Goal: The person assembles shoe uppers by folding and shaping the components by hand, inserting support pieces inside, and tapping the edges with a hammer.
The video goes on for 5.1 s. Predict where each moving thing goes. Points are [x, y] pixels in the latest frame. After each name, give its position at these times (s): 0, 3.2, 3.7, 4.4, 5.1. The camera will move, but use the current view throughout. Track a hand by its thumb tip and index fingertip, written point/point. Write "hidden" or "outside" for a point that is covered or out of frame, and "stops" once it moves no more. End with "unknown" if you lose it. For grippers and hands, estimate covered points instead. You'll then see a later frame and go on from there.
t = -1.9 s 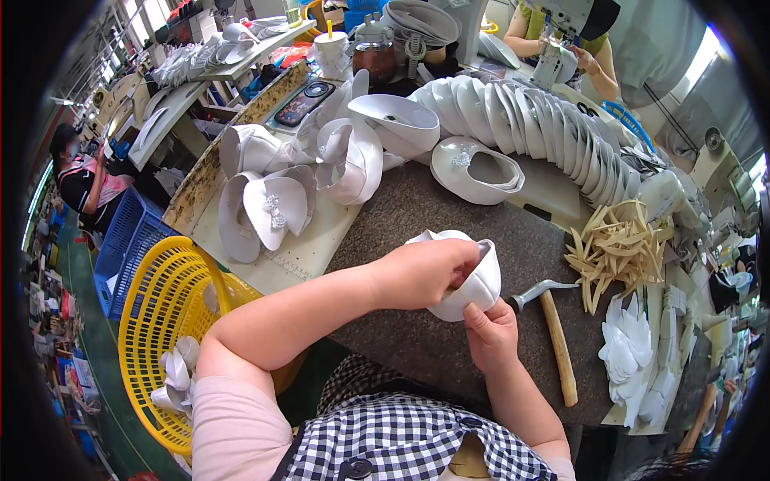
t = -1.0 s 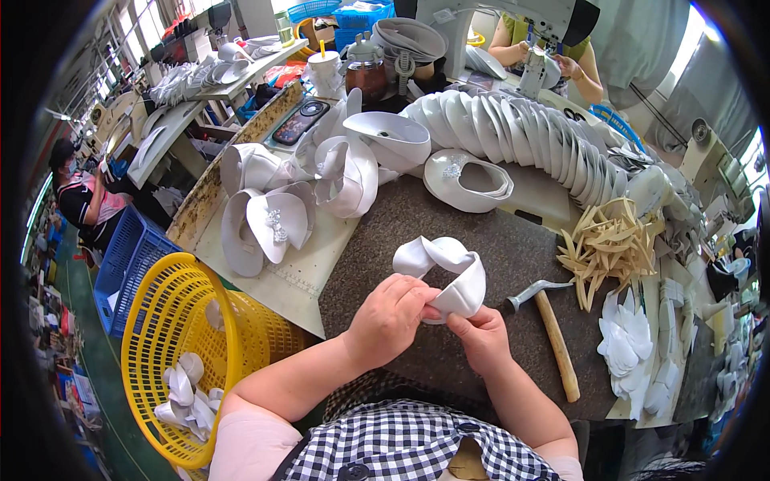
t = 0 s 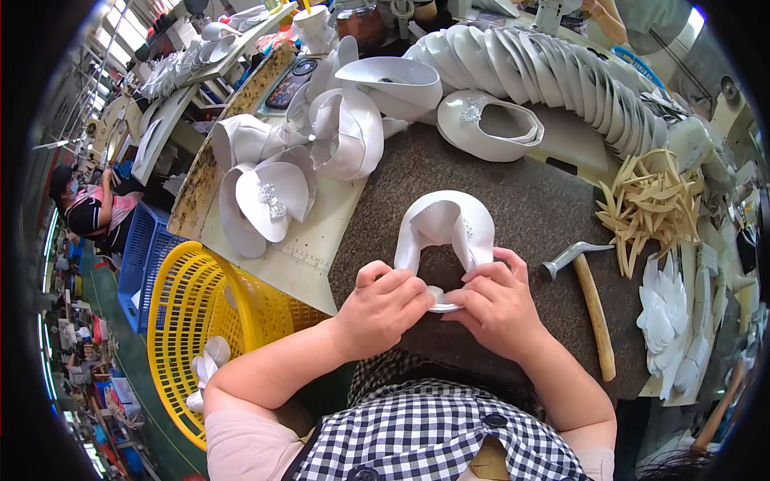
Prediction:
white shoe upper with sparkly bow: [444, 240] [379, 201] [421, 225] [443, 254] [443, 258]
left hand: [413, 311]/[431, 296] [341, 242]/[333, 214] [372, 220]/[396, 202] [396, 204]/[416, 199] [380, 191]/[402, 191]

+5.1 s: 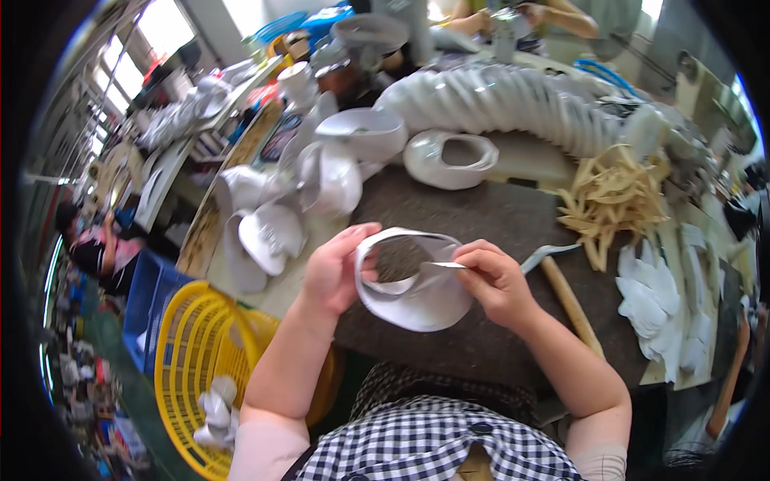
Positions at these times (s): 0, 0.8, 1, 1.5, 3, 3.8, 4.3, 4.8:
white shoe upper with sparkly bow: [414, 279] [409, 287] [405, 285] [405, 292] [411, 298] [438, 279] [430, 275] [437, 295]
left hand: [355, 229]/[373, 227] [382, 258]/[391, 230] [385, 312]/[404, 283] [403, 328]/[409, 283] [397, 387]/[410, 360] [411, 318]/[433, 292] [431, 317]/[432, 292] [414, 354]/[425, 322]
right hand: [452, 281]/[452, 270] [418, 333]/[406, 320] [417, 325]/[406, 309] [422, 307]/[415, 290] [450, 338]/[429, 327] [453, 322]/[449, 300] [456, 306]/[453, 288] [471, 336]/[458, 320]

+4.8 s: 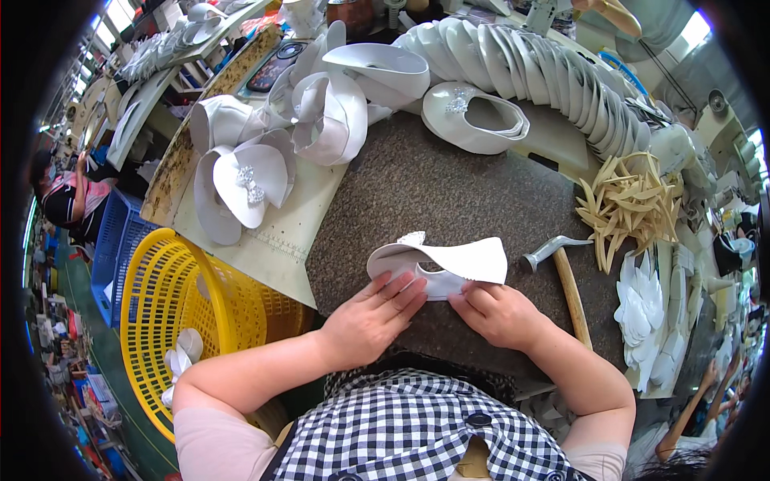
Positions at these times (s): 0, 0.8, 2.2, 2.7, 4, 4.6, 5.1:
white shoe upper with sparkly bow: [438, 265] [467, 263] [484, 244] [469, 255] [463, 248] [472, 245] [454, 260]
left hand: [404, 327]/[421, 293] [459, 308]/[474, 279] [444, 278]/[456, 248] [426, 281]/[427, 272] [419, 263]/[422, 251] [428, 254]/[426, 248] [406, 284]/[422, 271]
right hand: [467, 315]/[456, 295] [502, 278]/[497, 257] [483, 289]/[481, 269] [473, 300]/[473, 275] [449, 272]/[450, 258] [453, 279]/[452, 264] [445, 293]/[442, 271]

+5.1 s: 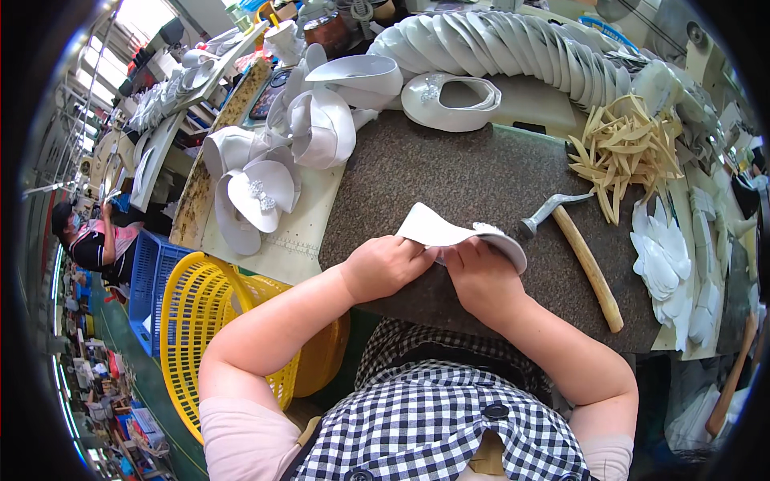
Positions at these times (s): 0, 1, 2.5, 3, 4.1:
white shoe upper with sparkly bow: [460, 238] [473, 232] [459, 248] [445, 242] [403, 215]
left hand: [417, 267]/[430, 253] [420, 263]/[435, 235] [474, 342]/[485, 279] [416, 275]/[426, 247] [390, 230]/[384, 217]
right hand: [456, 271]/[450, 251] [456, 284]/[449, 260] [502, 264]/[511, 240] [476, 236]/[476, 196] [545, 265]/[543, 233]

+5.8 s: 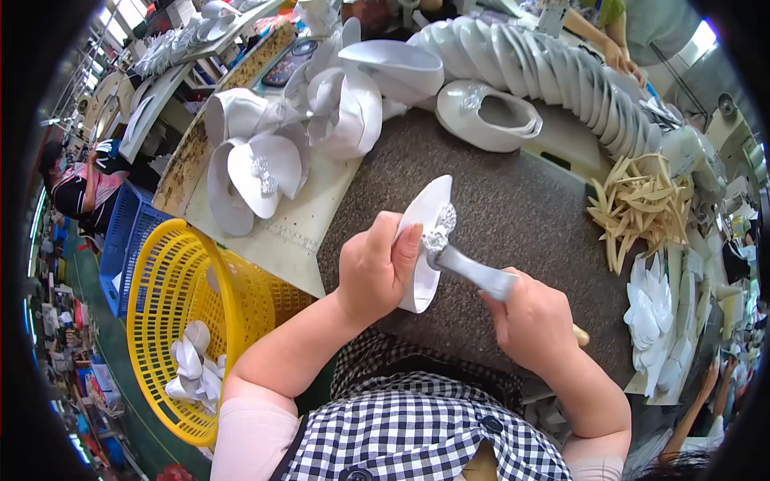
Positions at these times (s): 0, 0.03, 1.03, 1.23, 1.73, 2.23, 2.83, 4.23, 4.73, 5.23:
white shoe upper with sparkly bow: [423, 243] [424, 243] [402, 268] [399, 280] [393, 286] [393, 268] [409, 205] [400, 279] [413, 308] [407, 311]
hammer with wooden handle: [508, 292] [506, 296] [487, 298] [483, 304] [475, 312] [471, 288] [488, 245] [548, 300] [496, 312] [488, 309]
left hand: [419, 229]/[407, 235] [416, 228]/[405, 234] [360, 301]/[362, 304] [365, 325]/[364, 319] [368, 337]/[370, 326] [359, 305]/[372, 286] [387, 203]/[395, 197] [370, 253]/[381, 229] [402, 290]/[411, 280] [398, 292]/[408, 278]
right hand: [485, 299]/[498, 295] [484, 302]/[496, 299] [482, 304]/[490, 300] [480, 313]/[490, 306] [472, 318]/[478, 313] [471, 295]/[477, 290] [477, 254]/[489, 249] [550, 320]/[554, 282] [485, 329]/[498, 315] [473, 325]/[485, 316]

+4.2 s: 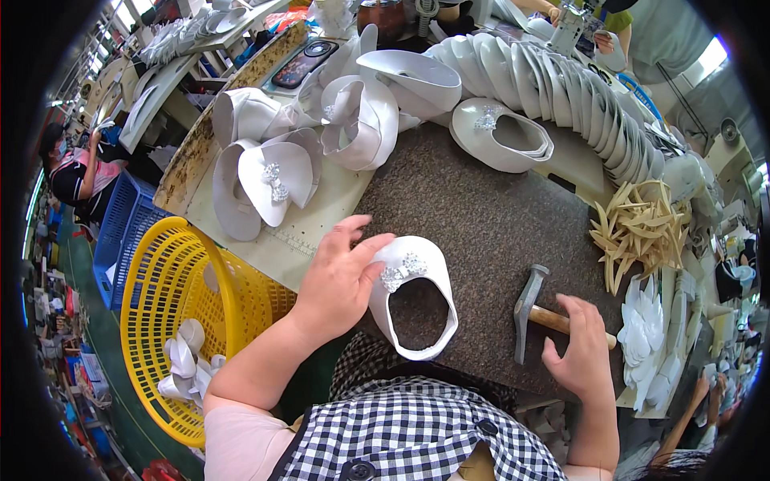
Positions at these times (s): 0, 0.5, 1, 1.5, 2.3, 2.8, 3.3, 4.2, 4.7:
white shoe upper with sparkly bow: [413, 295] [423, 323] [417, 326] [402, 326] [460, 286] [510, 137] stops
hammer with wooden handle: [551, 320] [502, 330] [497, 328] [548, 319] [559, 318] stops
white shoe upper with sparkly bow: [411, 82] [411, 82] [411, 82] [411, 82] [411, 82] [411, 82] [427, 14] [440, 237] [439, 232]
left hand: [383, 266]/[395, 243] [412, 304]/[421, 294] [408, 305]/[418, 293] [375, 294]/[391, 268] [402, 268]/[401, 264] [418, 244]/[417, 243] [404, 31]/[400, 21] [432, 328]/[444, 294] [410, 296]/[421, 285]
right hand: [552, 339]/[558, 303] [491, 345]/[503, 332] [481, 342]/[493, 333] [542, 326]/[555, 314] [500, 313]/[496, 294] [535, 173]/[531, 147] [515, 167]/[511, 146] [472, 267]/[481, 241] [611, 322]/[613, 315]

